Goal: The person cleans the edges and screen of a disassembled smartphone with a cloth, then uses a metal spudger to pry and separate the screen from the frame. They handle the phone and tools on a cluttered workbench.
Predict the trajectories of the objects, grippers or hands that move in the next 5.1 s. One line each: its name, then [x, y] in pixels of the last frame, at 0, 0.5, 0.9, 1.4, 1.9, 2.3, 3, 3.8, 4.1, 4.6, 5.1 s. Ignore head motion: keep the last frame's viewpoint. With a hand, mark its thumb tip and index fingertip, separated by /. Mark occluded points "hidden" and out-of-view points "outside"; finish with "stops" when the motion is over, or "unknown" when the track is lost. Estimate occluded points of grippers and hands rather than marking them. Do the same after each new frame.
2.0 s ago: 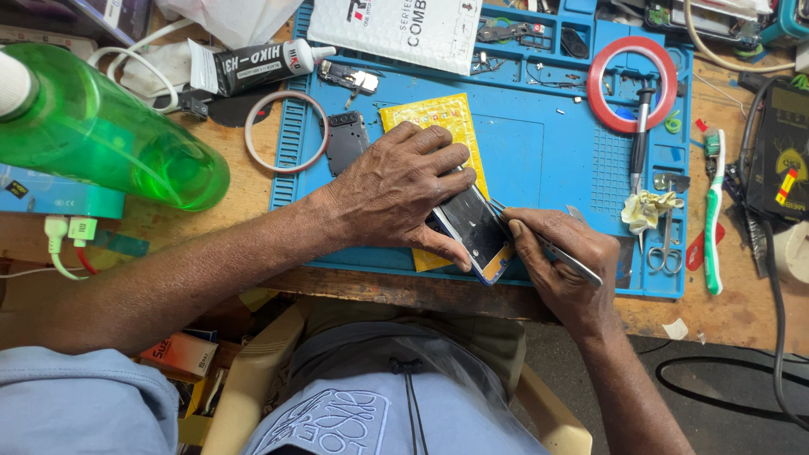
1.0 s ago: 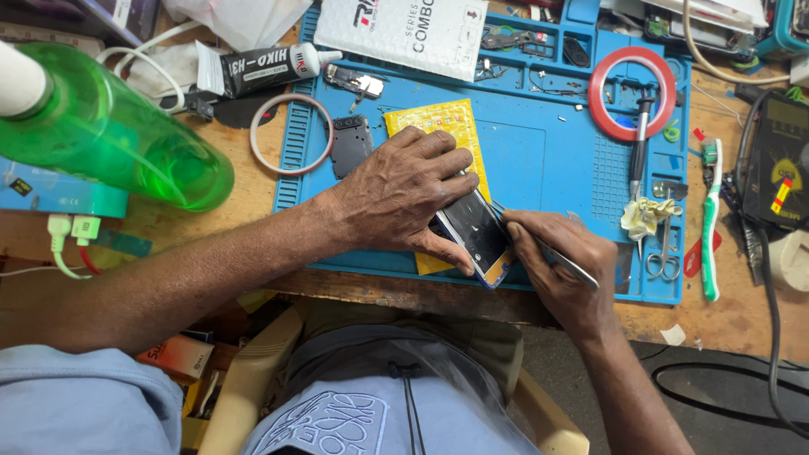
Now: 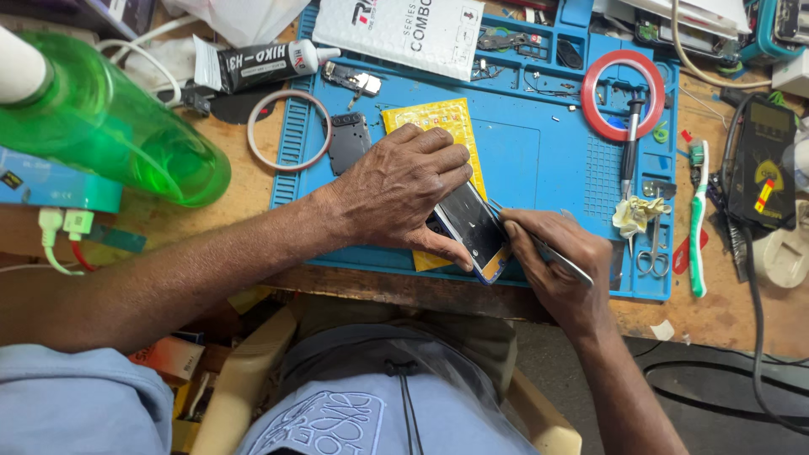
metal tweezers: [541, 244] [550, 258] [543, 249] [539, 248] [559, 273] [556, 271] [565, 268] [580, 271] [578, 269] [578, 276] [590, 303]
left hand: [464, 275]/[448, 180] [464, 269]/[447, 180] [462, 271]/[448, 181] [462, 272]/[440, 185] [463, 269]/[443, 186] [458, 269]/[444, 183] [450, 271]/[446, 179] [457, 293]/[496, 212] [466, 294]/[496, 218] [470, 290]/[486, 219] [527, 245]/[513, 234]
right hand: [509, 225]/[506, 211] [519, 236]/[514, 224] [515, 234]/[512, 220] [510, 233]/[507, 221] [527, 248]/[524, 235] [524, 249]/[522, 235] [531, 247]/[530, 234] [549, 252]/[547, 238] [545, 249]/[544, 238] [546, 255]/[545, 245] [559, 277]/[557, 262]

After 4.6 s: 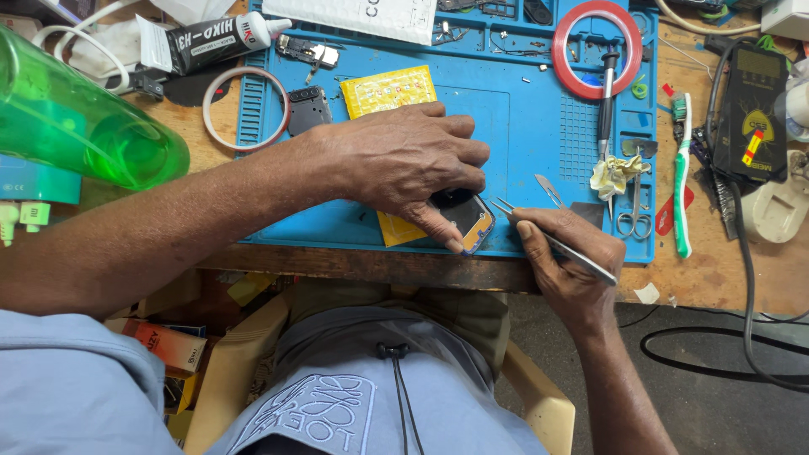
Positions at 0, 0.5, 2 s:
disassembled smartphone: [429, 183] [425, 182] [386, 178]
metal tweezers: [555, 241] [566, 267] [517, 209]
left hand: [446, 264]/[460, 191] [499, 213]/[486, 204] [449, 223]/[439, 143]
right hand: [521, 223]/[520, 213] [533, 243]/[531, 228] [487, 186]/[488, 171]

